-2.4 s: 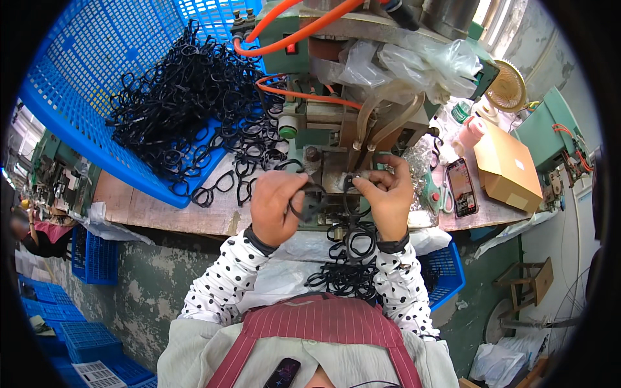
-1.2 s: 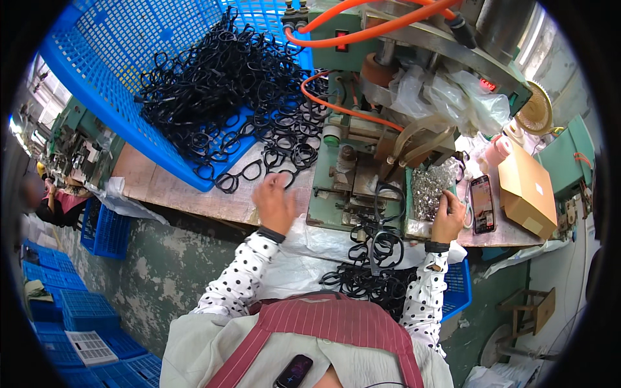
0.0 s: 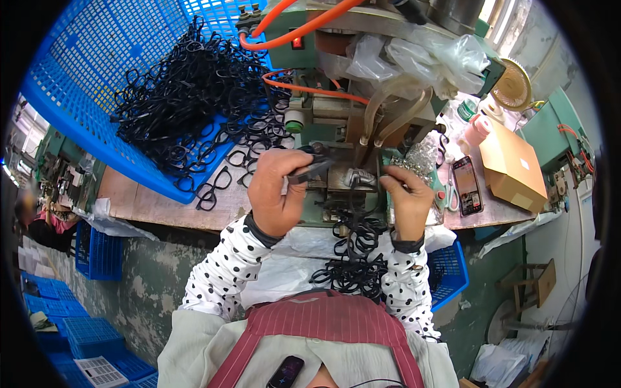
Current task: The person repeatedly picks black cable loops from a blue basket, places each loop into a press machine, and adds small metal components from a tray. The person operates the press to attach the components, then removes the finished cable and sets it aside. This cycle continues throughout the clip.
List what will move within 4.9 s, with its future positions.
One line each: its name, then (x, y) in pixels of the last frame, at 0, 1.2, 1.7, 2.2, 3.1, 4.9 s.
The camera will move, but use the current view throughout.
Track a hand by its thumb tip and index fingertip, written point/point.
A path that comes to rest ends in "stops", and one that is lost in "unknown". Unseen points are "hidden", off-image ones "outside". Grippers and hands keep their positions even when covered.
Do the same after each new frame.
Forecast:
black eyeglass frame: (310, 167) (368, 217) (373, 217) (373, 217) hidden hidden
black eyeglass frame: (214, 189) (214, 189) (217, 191) (219, 192) (310, 189) (366, 219)
black eyeglass frame: hidden hidden hidden hidden (224, 192) (290, 173)
left hand: (301, 166)/(298, 154) (358, 232)/(380, 221) (234, 186)/(217, 173) (245, 194)/(247, 186) (307, 198)/(319, 185) (270, 172)/(266, 145)
right hand: (384, 179)/(386, 169) (419, 197)/(426, 194) (432, 187)/(433, 185) (424, 186)/(425, 181) (359, 169)/(381, 147) (402, 178)/(403, 170)

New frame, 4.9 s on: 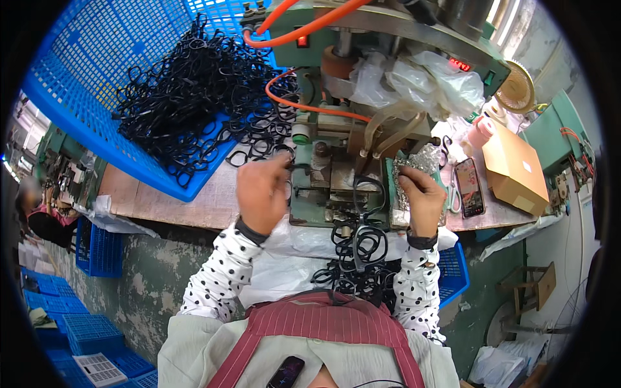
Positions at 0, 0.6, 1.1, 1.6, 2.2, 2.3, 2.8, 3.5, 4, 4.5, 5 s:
black eyeglass frame: (293, 173) (361, 242) (372, 219) (370, 222) (370, 222) (370, 222) (370, 222) hidden hidden hidden hidden
bunch of black eyeglass frames: hidden hidden (263, 128) (263, 128) (266, 137) (269, 151) (265, 178) (263, 172) stops
black eyeglass frame: hidden hidden hidden hidden hidden hidden hidden (309, 129) (369, 218) stops
left hand: (273, 171)/(269, 144) (360, 244)/(380, 231) (362, 231)/(387, 224) (348, 241)/(365, 216) (279, 134)/(272, 127) (273, 152)/(267, 144) (261, 171)/(261, 166) (302, 142)/(302, 131) (360, 231)/(379, 221) (359, 231)/(381, 221) (230, 207)/(228, 200)
right hand: (406, 180)/(406, 172) (365, 172)/(388, 152) (423, 181)/(434, 171) (411, 190)/(415, 186) (422, 189)/(425, 184) (422, 188)/(425, 182) (411, 181)/(413, 174) (364, 170)/(384, 155) (425, 179)/(430, 176) (378, 182)/(377, 181) (422, 179)/(422, 173)

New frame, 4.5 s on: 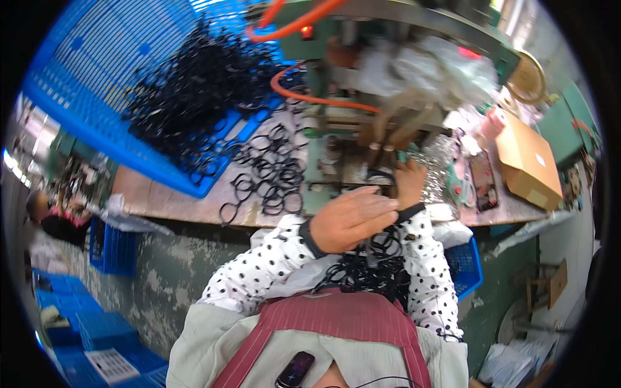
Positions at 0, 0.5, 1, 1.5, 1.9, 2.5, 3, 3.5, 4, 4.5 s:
black eyeglass frame: (236, 199) (236, 194) (327, 188) (377, 234) (384, 213) (382, 215) (382, 215) (382, 215) hidden hidden
black eyeglass frame: hidden hidden hidden hidden hidden hidden hidden (326, 189) (368, 233) (379, 216)
left hand: (372, 225)/(393, 215) (242, 203)/(241, 196) (326, 197)/(342, 185) (372, 241)/(391, 231) (374, 225)/(396, 216) (365, 225)/(377, 210) (279, 169)/(278, 162) (339, 198)/(341, 192) (375, 245)/(391, 235) (367, 227)/(397, 220)
right hand: (390, 175)/(389, 174) (435, 171)/(434, 166) (407, 171)/(406, 161) (376, 166)/(397, 144) (433, 168)/(445, 157) (440, 179)/(441, 181) (445, 181)/(446, 178) (411, 172)/(411, 164) (376, 165)/(398, 144) (433, 182)/(441, 174)

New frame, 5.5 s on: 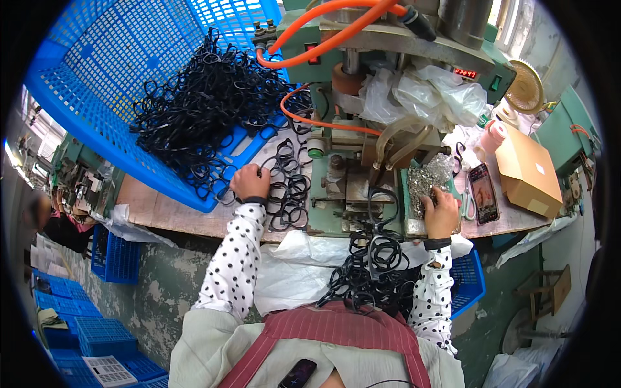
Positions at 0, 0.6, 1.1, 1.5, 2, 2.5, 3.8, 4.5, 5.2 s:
black eyeglass frame: hidden (282, 211) (296, 178) (324, 142) (379, 232) (383, 230) (387, 235) hidden hidden
black eyeglass frame: hidden hidden hidden hidden hidden hidden (363, 198) (381, 233) (383, 230)
left hand: (264, 168)/(257, 170) (282, 203)/(288, 208) (294, 182)/(295, 175) (321, 150)/(324, 139) (369, 239)/(389, 231) (374, 239)/(393, 232) (370, 232)/(391, 220) (377, 247)/(399, 237) (311, 190)/(305, 185)
right hand: (431, 196)/(434, 192) (440, 189)/(442, 188) (419, 182)/(421, 174) (377, 184)/(393, 171) (404, 174)/(419, 163) (431, 198)/(436, 197) (395, 190)/(397, 177) (419, 177)/(435, 163) (437, 191)/(440, 189)

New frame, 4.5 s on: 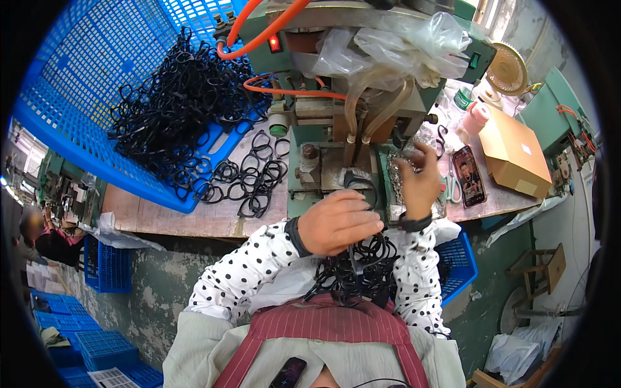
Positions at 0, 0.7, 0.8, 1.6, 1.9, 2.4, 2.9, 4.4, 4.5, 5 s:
black eyeglass frame: hidden hidden hidden (305, 193) (342, 188) (358, 232) (364, 217) (367, 225) (367, 225) hidden
black eyeglass frame: hidden hidden hidden hidden hidden hidden hidden (344, 189) (345, 192) (289, 139)
left hand: (358, 236)/(380, 225) (289, 181)/(282, 177) (274, 174)/(267, 172) (310, 202)/(323, 189) (358, 231)/(376, 213) (355, 248)/(375, 239) (353, 234)/(380, 222) (356, 227)/(375, 211) (356, 232)/(375, 218) (292, 153)/(293, 131)
right hand: (401, 163)/(416, 147) (421, 176)/(424, 174) (421, 176)/(424, 173) (391, 171)/(393, 166) (368, 178)/(373, 166) (362, 165)/(378, 146) (415, 189)/(421, 185) (386, 172)/(385, 162) (383, 172)/(383, 163) (348, 172)/(373, 157)

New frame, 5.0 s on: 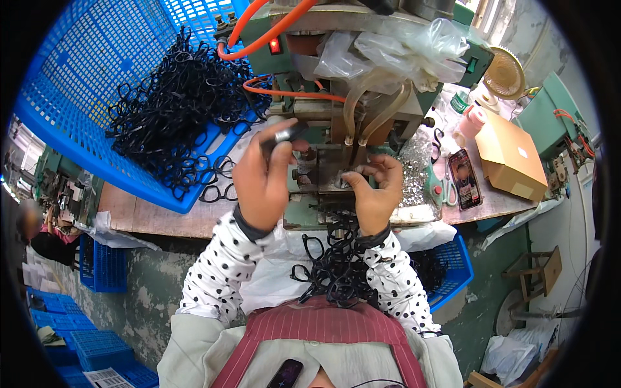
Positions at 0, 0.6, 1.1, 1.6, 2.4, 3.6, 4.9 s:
black eyeglass frame: (286, 141) (359, 217) (366, 218) (364, 219) (365, 226) hidden hidden
black eyeglass frame: hidden hidden (250, 203) (256, 198) (335, 192) (361, 220) (359, 221)
left hand: (289, 155)/(291, 133) (351, 230)/(376, 220) (354, 239)/(372, 223) (257, 186)/(259, 193) (358, 230)/(370, 209) (332, 229)/(344, 211) (255, 165)/(248, 149)
right hand: (345, 174)/(369, 159) (419, 173)/(428, 165) (416, 179)/(420, 180) (421, 181)/(421, 177) (362, 181)/(379, 159) (418, 180)/(420, 177) (358, 181)/(374, 159)

